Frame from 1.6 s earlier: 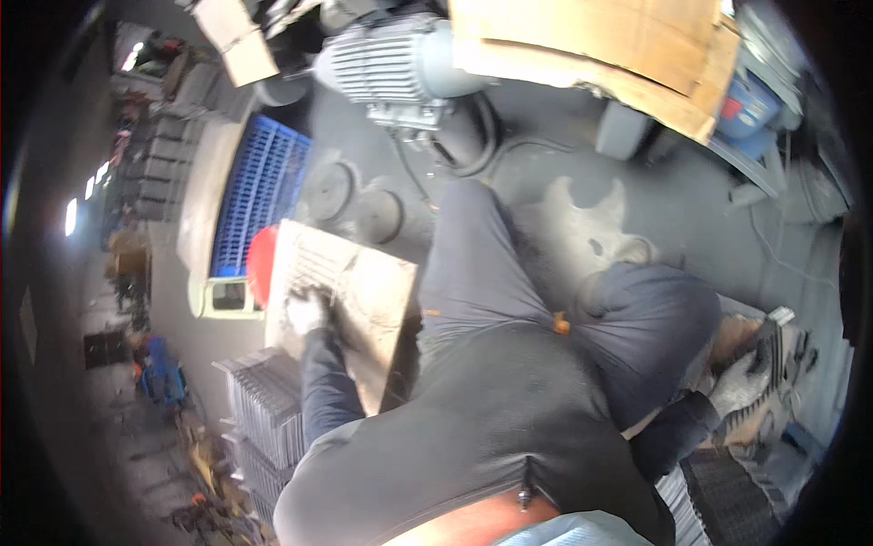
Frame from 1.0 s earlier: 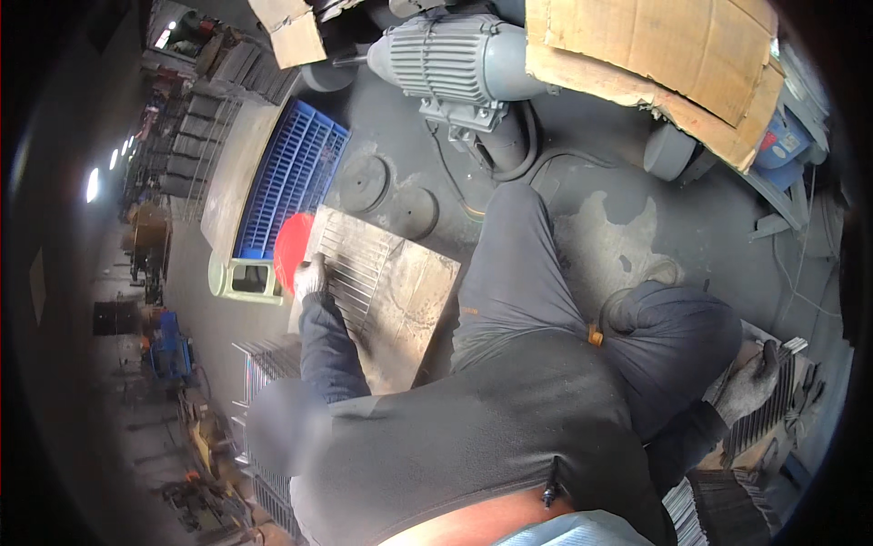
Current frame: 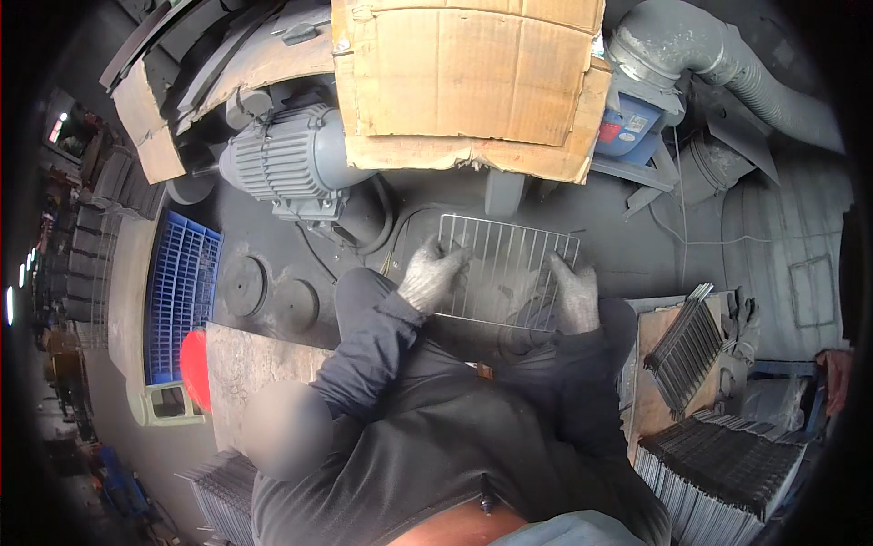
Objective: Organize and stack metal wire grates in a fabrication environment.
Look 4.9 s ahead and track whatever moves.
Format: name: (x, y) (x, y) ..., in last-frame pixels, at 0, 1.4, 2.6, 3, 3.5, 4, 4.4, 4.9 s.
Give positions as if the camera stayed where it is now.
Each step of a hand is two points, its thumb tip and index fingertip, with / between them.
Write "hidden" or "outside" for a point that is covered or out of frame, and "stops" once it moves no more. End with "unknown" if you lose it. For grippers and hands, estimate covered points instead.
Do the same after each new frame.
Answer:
single metal wire grate: (502, 273) (510, 266) (503, 268) (378, 283) (507, 243) (519, 286) (476, 267) (516, 267)
left hand: (469, 254)/(460, 247) (473, 254)/(468, 254) (469, 245)/(476, 241) (326, 279)/(321, 277) (434, 268)/(420, 247) (487, 260)/(476, 260) (440, 247)/(435, 247) (484, 243)/(475, 244)
right hand: (554, 258)/(551, 255) (556, 246)/(557, 238) (570, 266)/(566, 246) (420, 262)/(448, 213) (542, 282)/(562, 258) (570, 268)/(575, 253) (518, 245)/(520, 240) (562, 251)/(566, 235)

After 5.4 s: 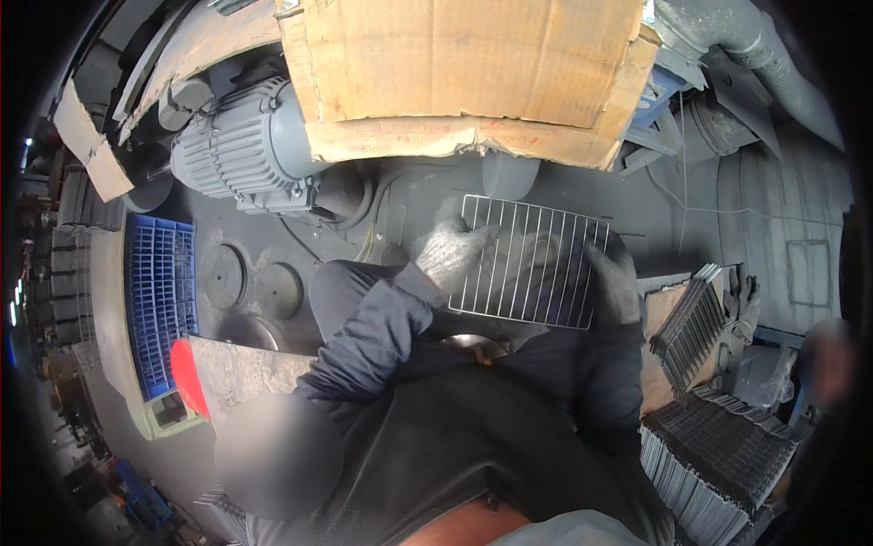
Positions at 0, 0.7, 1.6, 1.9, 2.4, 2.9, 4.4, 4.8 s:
single metal wire grate: (528, 262) (502, 252) (456, 299) (485, 274) (490, 233) (454, 256) (499, 212) (489, 210)
left hand: (492, 231)/(482, 230) (453, 226)/(460, 223) (398, 306)/(390, 285) (426, 275)/(414, 260) (454, 223)/(439, 216) (405, 239)/(402, 240) (419, 178)/(441, 189) (410, 180)/(439, 188)
right hand: (586, 245)/(583, 226) (562, 252)/(558, 235) (527, 295)/(525, 277) (541, 274)/(541, 264) (533, 220)/(536, 215) (517, 234)/(509, 220) (579, 200)/(565, 195) (569, 195)/(554, 194)

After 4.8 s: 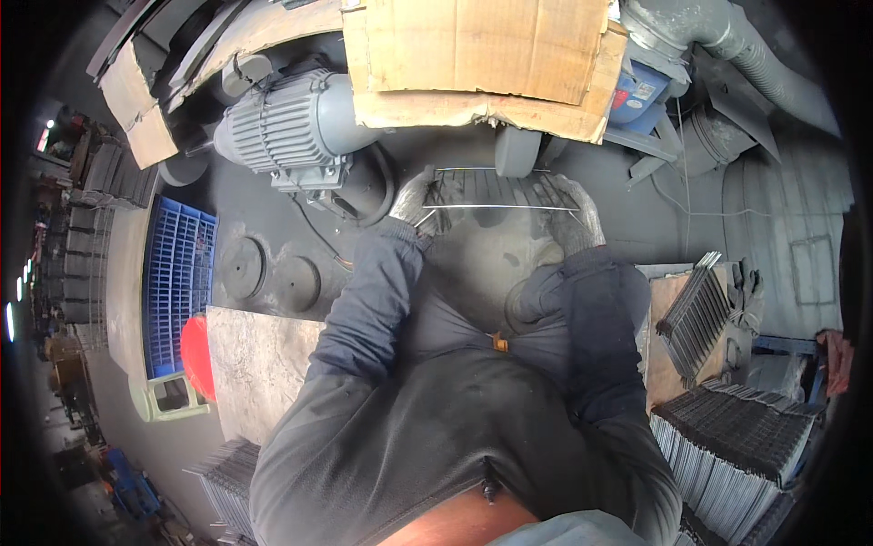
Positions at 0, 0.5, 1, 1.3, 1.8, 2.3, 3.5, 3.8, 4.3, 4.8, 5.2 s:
single metal wire grate: (498, 191) (547, 271) (705, 316) hidden hidden hidden hidden hidden hidden hidden hidden
small stack of dark wire grates: (694, 319) (694, 319) (694, 319) (699, 314) (700, 312) (700, 313) (699, 312) (699, 316) (706, 306) (692, 326) (692, 326)
left hand: (430, 165)/(454, 174) (455, 231)/(477, 230) (472, 265)/(486, 272) (483, 275)/(495, 281) (491, 282)/(498, 289) (487, 283)/(495, 290) (488, 284)/(494, 292) (493, 284)/(498, 291) (488, 279)/(495, 286) (287, 365)/(293, 362) (324, 472)/(330, 467)
right hand: (566, 176)/(554, 177) (623, 282)/(619, 251) (714, 348)/(728, 328) (692, 347)/(701, 329) (671, 362)/(688, 340) (676, 356)/(689, 338) (667, 353)/(692, 328) (662, 344)/(691, 324) (672, 326)/(693, 311) (471, 251)/(472, 235) (474, 267)/(474, 255)

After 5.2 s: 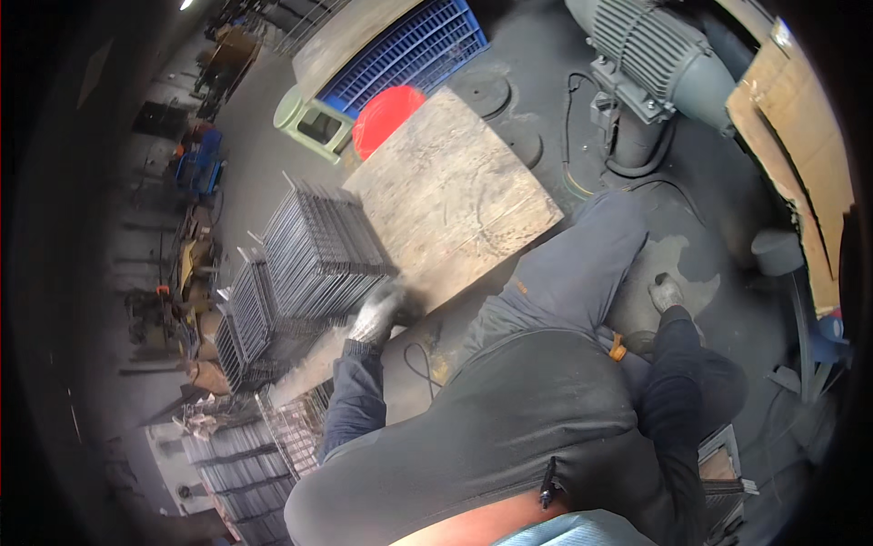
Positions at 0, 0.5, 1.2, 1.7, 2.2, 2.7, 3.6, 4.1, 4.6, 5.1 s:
thick stack of shiny wire grates: (311, 248) (311, 248) (324, 248) (325, 250) (330, 258) (331, 255) (369, 259) (355, 222) (350, 219) (354, 225)
shorter stack of shiny wire grates: (362, 266) (362, 266) (372, 271) (376, 273) (376, 287) (376, 284) (413, 288) (387, 267) (389, 250) (402, 259)
left hand: (398, 291)/(404, 293) (355, 317)/(355, 327) (375, 314)/(370, 312) (375, 334)/(367, 319) (357, 290)/(349, 277) (343, 265)/(334, 257) (385, 344)/(382, 334) (438, 296)/(456, 277) (339, 294)/(356, 290) (356, 284)/(375, 271)
right hand: (651, 285)/(657, 277) (643, 275)/(651, 264) (649, 263)/(658, 255) (670, 228)/(679, 219) (479, 244)/(470, 219) (464, 268)/(453, 246) (464, 286)/(470, 250) (422, 198)/(420, 193) (439, 207)/(439, 218) (458, 231)/(452, 238)

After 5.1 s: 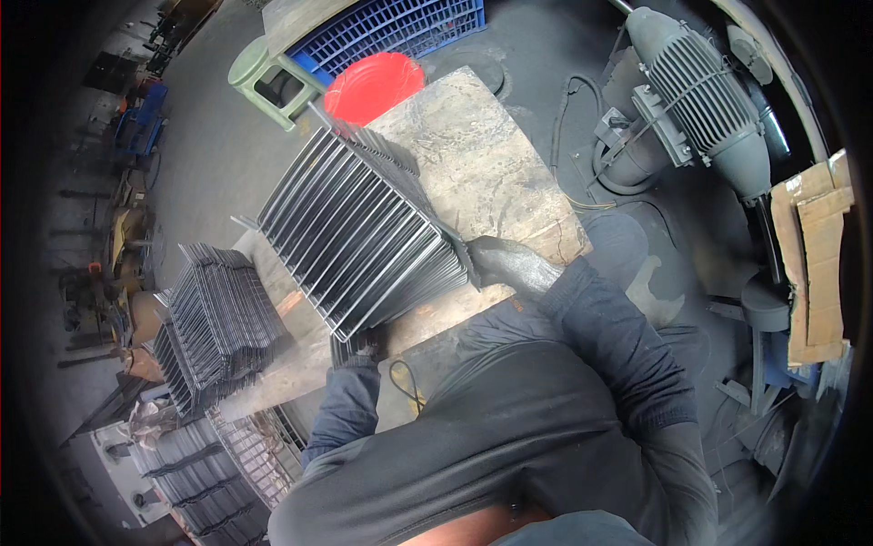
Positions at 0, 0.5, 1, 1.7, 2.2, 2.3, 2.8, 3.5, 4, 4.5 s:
thick stack of shiny wire grates: (352, 229) (343, 253) (346, 251) (367, 267) (567, 152) (565, 144) (488, 150) (509, 173) (465, 170) (479, 170)
shorter stack of shiny wire grates: (420, 284) (410, 300) (418, 294) stops
left hand: (335, 294)/(351, 275) (316, 322)/(330, 291) (274, 276)/(263, 249) (274, 310)/(285, 272) (518, 136)/(507, 58) (513, 133)/(514, 74) (432, 158)/(442, 130) (463, 158)/(446, 113) (437, 201)/(432, 170) (446, 234)/(457, 207)
right hand: (478, 248)/(459, 251) (473, 288)/(460, 274) (403, 237)/(391, 228) (436, 300)/(439, 175) (597, 218)/(629, 155) (586, 217)/(647, 149) (512, 231)/(585, 151) (573, 151)/(570, 119) (522, 123)/(506, 93) (553, 139)/(537, 131)

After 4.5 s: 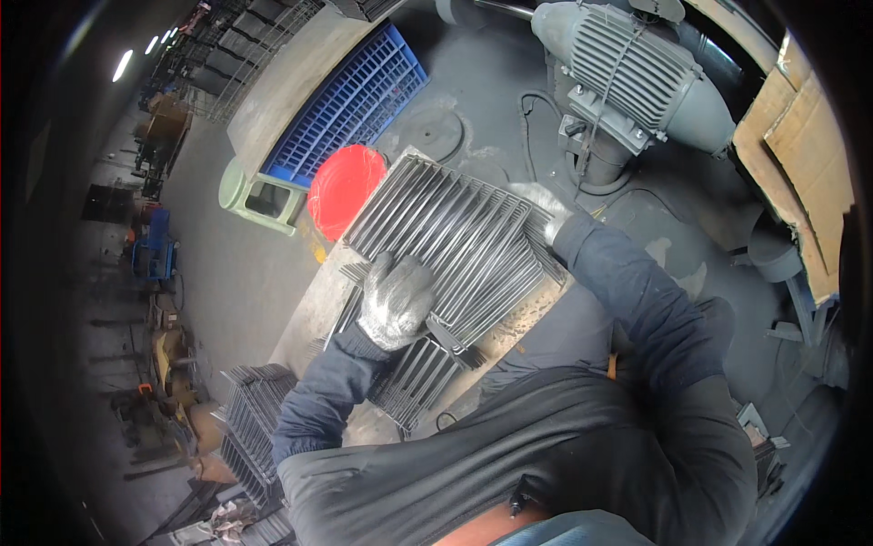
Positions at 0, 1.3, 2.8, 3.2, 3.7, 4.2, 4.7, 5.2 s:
thick stack of shiny wire grates: (447, 246) (446, 249) (429, 277) stops
shorter stack of shiny wire grates: (413, 375) (413, 375) (380, 359) (386, 385) (381, 382) (386, 382) (382, 385) (372, 387)
left hand: (429, 319)/(428, 296) (454, 311)/(469, 294) (362, 381)/(376, 372) (372, 414)/(385, 405) (305, 347)/(330, 325) (295, 344)/(328, 325) (296, 326)/(327, 319) (287, 353)/(319, 342)
right hand: (504, 190)/(487, 189) (483, 210)/(472, 214) (481, 375)/(464, 360) (478, 394)/(464, 383) (456, 379)/(464, 373) (462, 383)/(466, 366) (457, 395)/(455, 388) (445, 411)/(447, 412)

